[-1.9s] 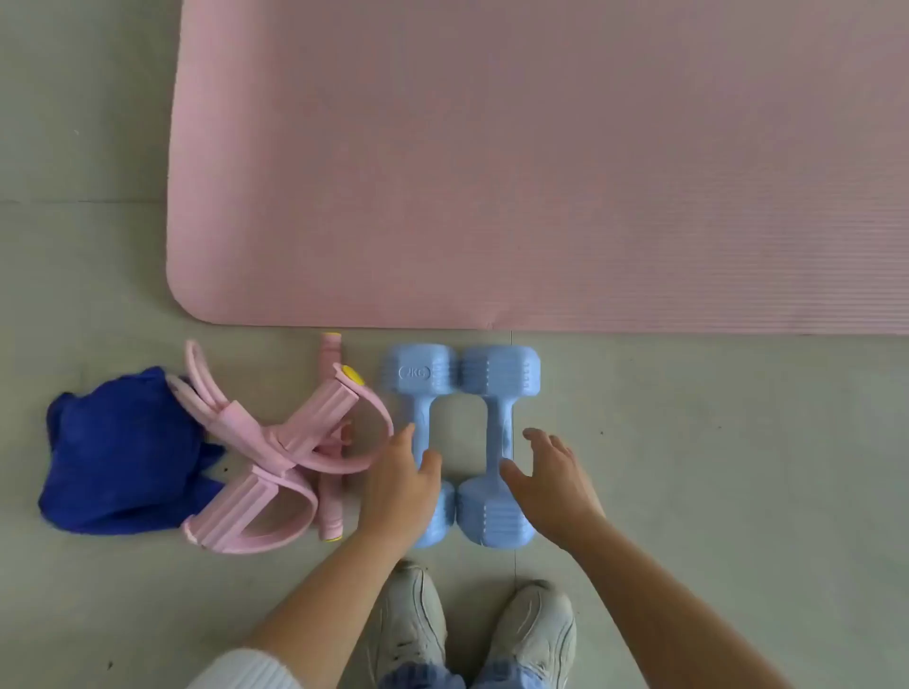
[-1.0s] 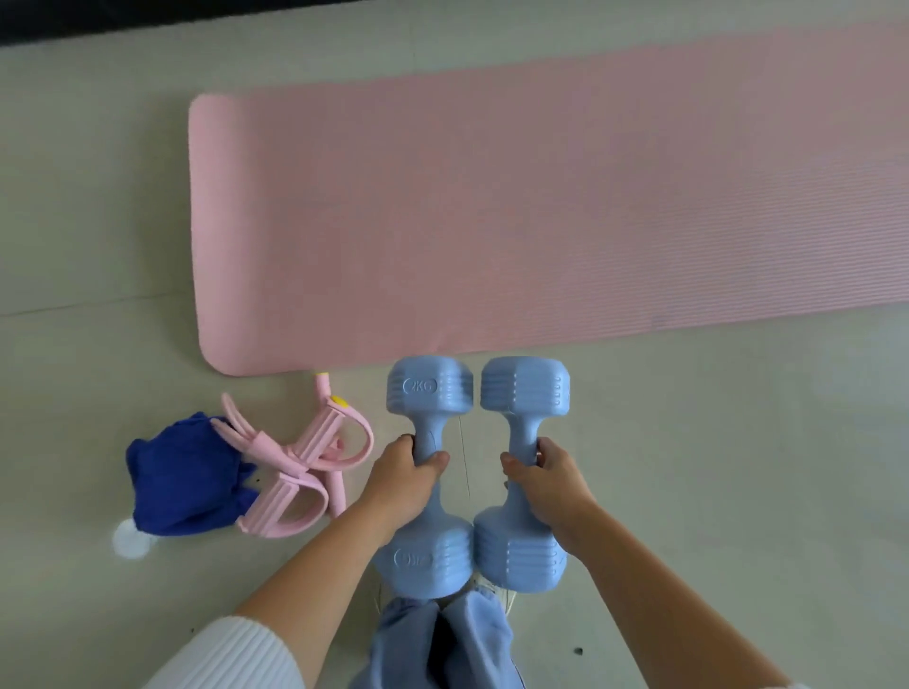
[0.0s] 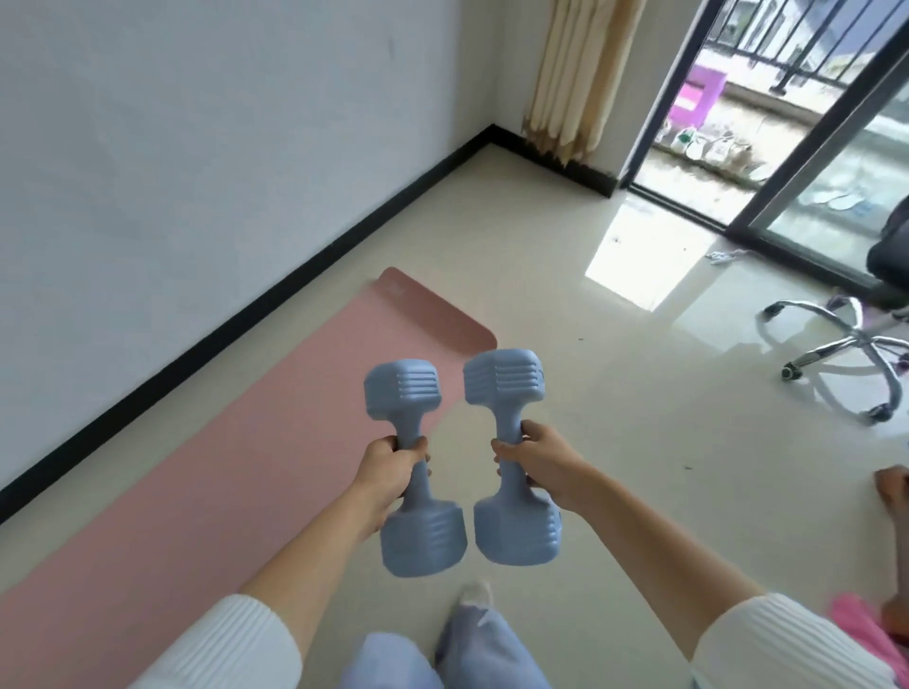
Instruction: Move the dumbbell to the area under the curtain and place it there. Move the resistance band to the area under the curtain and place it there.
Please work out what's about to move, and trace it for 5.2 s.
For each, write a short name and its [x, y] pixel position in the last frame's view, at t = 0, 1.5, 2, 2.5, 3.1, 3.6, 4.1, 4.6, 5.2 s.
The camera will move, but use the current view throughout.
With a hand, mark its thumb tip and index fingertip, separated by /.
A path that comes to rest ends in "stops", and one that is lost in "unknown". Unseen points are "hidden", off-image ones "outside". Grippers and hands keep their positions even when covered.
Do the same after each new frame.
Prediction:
light blue dumbbell: [413, 466] [618, 53] [587, 118] [563, 184] [565, 185] [566, 183] [573, 177] stops
light blue dumbbell: [511, 455] [662, 66] [612, 127] [586, 195] [583, 193] [584, 190] [591, 185] stops
left hand: [425, 440]/[427, 451] [627, 40]/[622, 52] [594, 112]/[591, 118] [569, 180]/[567, 183] [572, 180]/[569, 183] [573, 179]/[568, 184] [577, 149]/[575, 155] [582, 71]/[573, 75] [585, 96]/[564, 97]
right hand: [493, 447]/[496, 446] [655, 57]/[655, 66] [610, 121]/[610, 127] [583, 189]/[583, 193] [581, 187]/[581, 189] [582, 185]/[584, 187] [593, 154]/[596, 161] [603, 73]/[603, 78] [595, 94]/[577, 95]

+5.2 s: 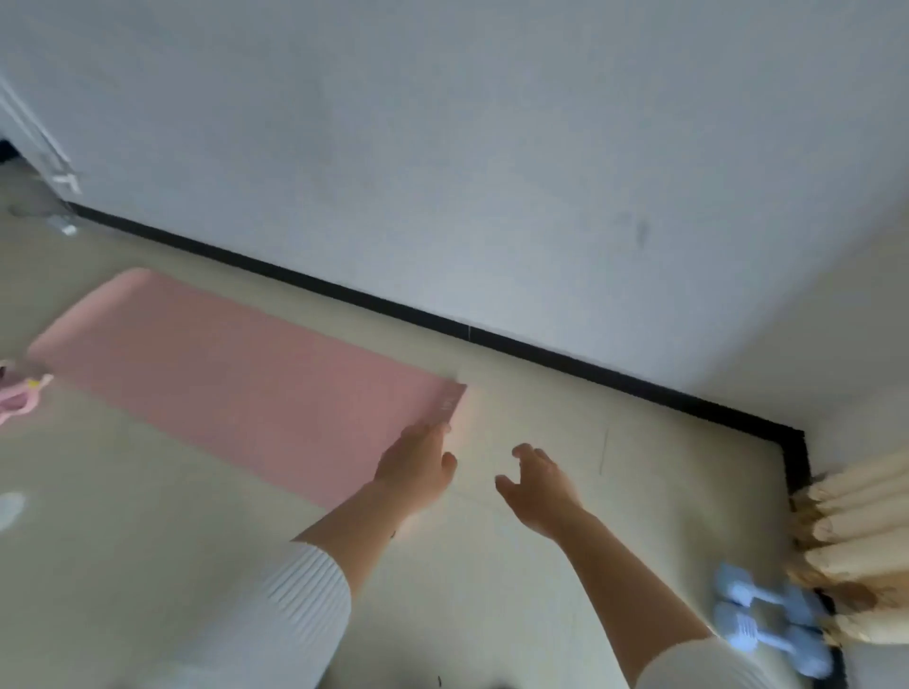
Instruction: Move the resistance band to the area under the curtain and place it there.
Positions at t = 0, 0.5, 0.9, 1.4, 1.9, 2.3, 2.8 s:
pink pedal resistance band: [17, 393] [17, 393] [17, 393] [17, 393] [17, 393] [17, 393] outside
left hand: [447, 443]/[448, 415] outside outside outside outside outside outside
right hand: [500, 469]/[515, 445] [20, 474]/[61, 439] outside outside outside outside [9, 378]/[14, 378]

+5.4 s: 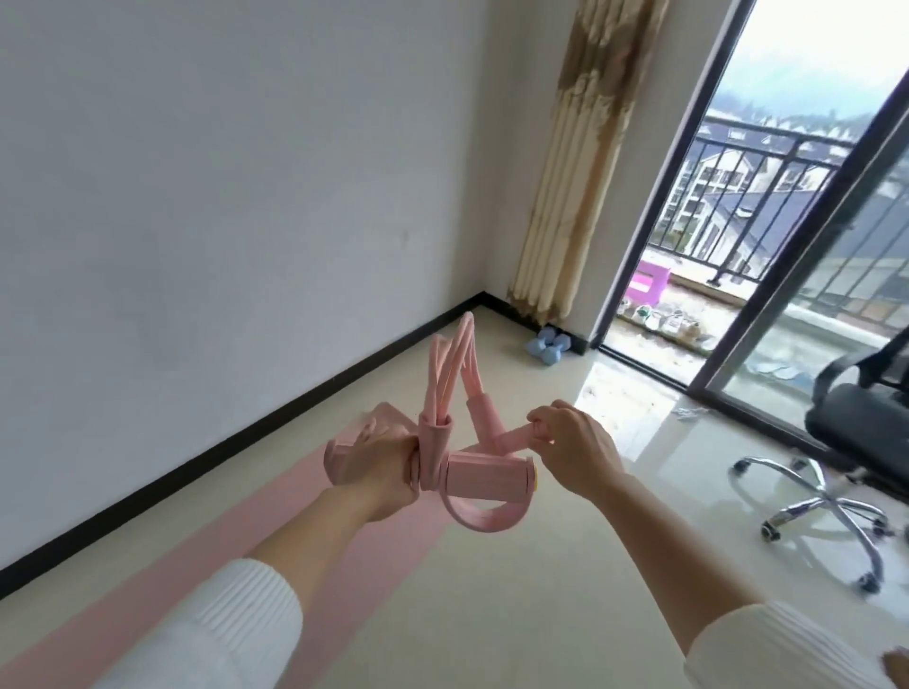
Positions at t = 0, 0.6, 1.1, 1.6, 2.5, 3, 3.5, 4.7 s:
pink pedal resistance band: [440, 452] [539, 291] [569, 252] [551, 236] [507, 307] [508, 328] stops
left hand: [414, 470]/[423, 468] [527, 290]/[529, 293] [558, 251]/[561, 254] [545, 231]/[547, 232] [499, 304]/[502, 306] [502, 324]/[502, 324] [509, 328]/[510, 328] [504, 246]/[499, 245]
right hand: [538, 430]/[529, 418] [594, 288]/[588, 284] [610, 244]/[605, 242] [585, 235]/[581, 235] [526, 308]/[527, 307] [523, 327]/[525, 327] [529, 332]/[528, 333] [517, 250]/[518, 253]

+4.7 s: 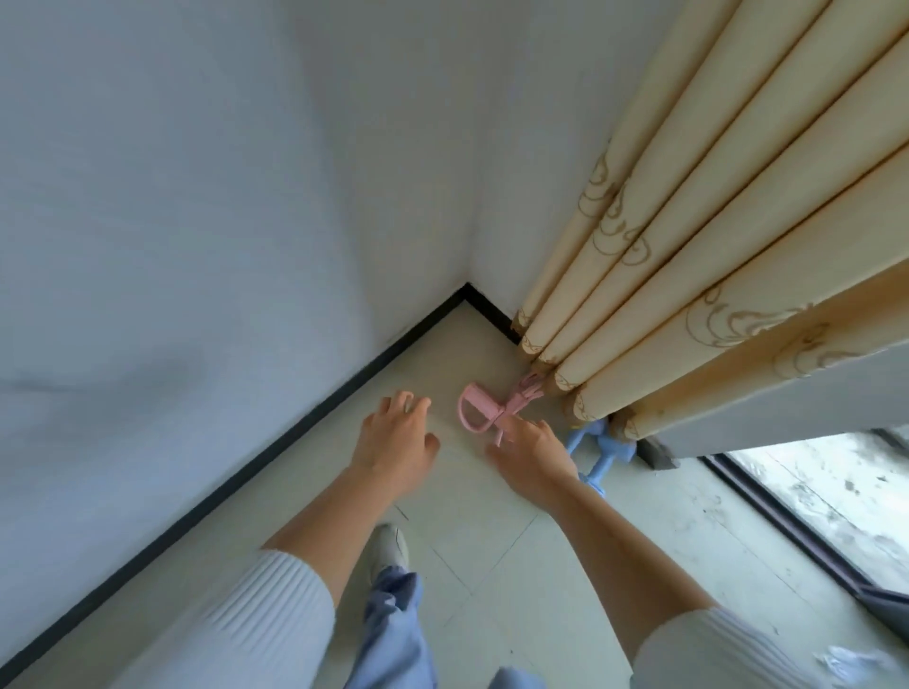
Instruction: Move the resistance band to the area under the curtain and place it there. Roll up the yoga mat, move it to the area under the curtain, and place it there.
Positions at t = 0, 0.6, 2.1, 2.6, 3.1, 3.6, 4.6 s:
left hand: [436, 425]/[428, 389] outside outside outside outside outside outside
right hand: [489, 438]/[496, 422] outside outside outside outside outside outside

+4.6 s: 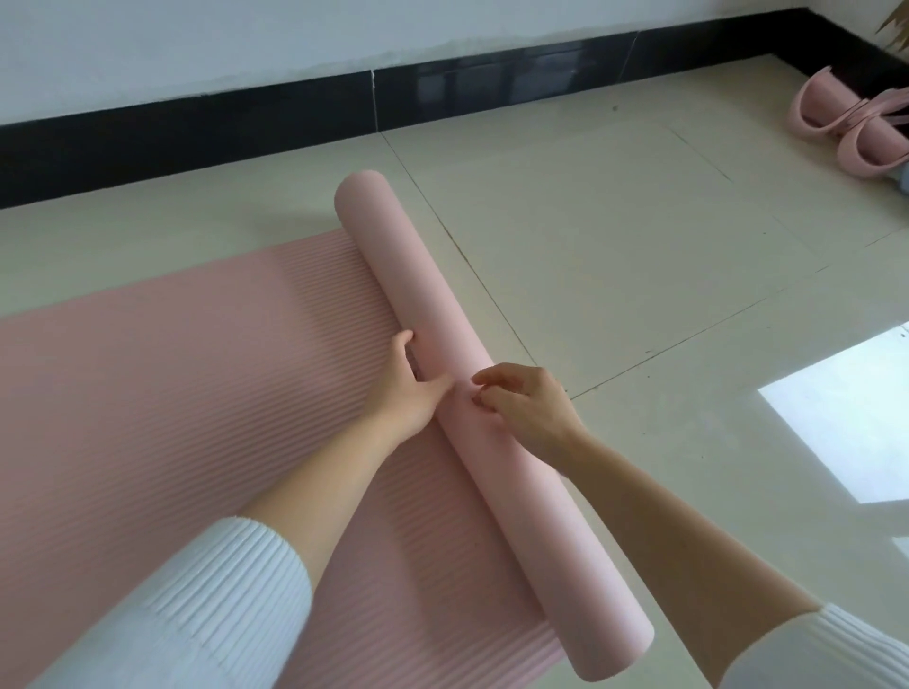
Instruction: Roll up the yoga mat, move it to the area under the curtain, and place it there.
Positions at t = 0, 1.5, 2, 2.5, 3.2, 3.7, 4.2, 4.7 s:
pink yoga mat: [412, 433] [131, 587] outside outside outside outside outside [322, 521]
left hand: [453, 374]/[413, 328] [137, 479]/[171, 464] outside/[11, 522] outside outside outside outside [370, 460]/[316, 383]
right hand: [487, 394]/[470, 380] [166, 455]/[171, 480] [52, 476]/[97, 494] outside outside outside [19, 548]/outside [405, 395]/[388, 379]

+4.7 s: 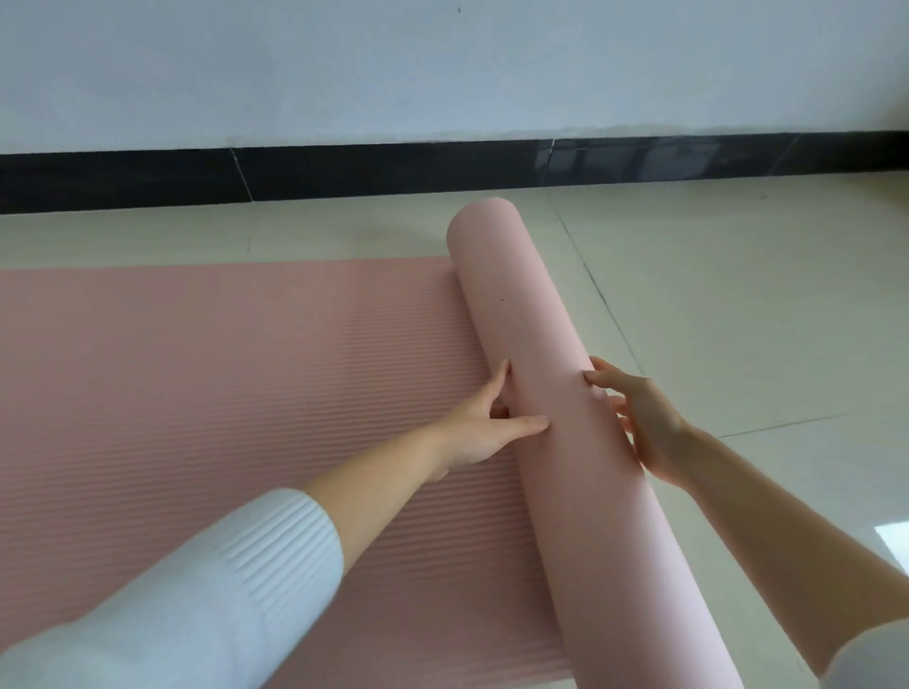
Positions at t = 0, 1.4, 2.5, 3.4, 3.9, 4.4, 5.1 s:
pink yoga mat: [547, 433] [529, 436] [303, 464] [120, 477] outside outside outside
left hand: [548, 421]/[501, 359] [488, 432]/[471, 398] [316, 428]/[295, 389] [139, 464]/[124, 390] outside outside outside
right hand: [580, 381]/[569, 365] [569, 381]/[558, 380] [332, 358]/[328, 364] [146, 322]/[137, 337] [1, 380]/[3, 373] outside outside

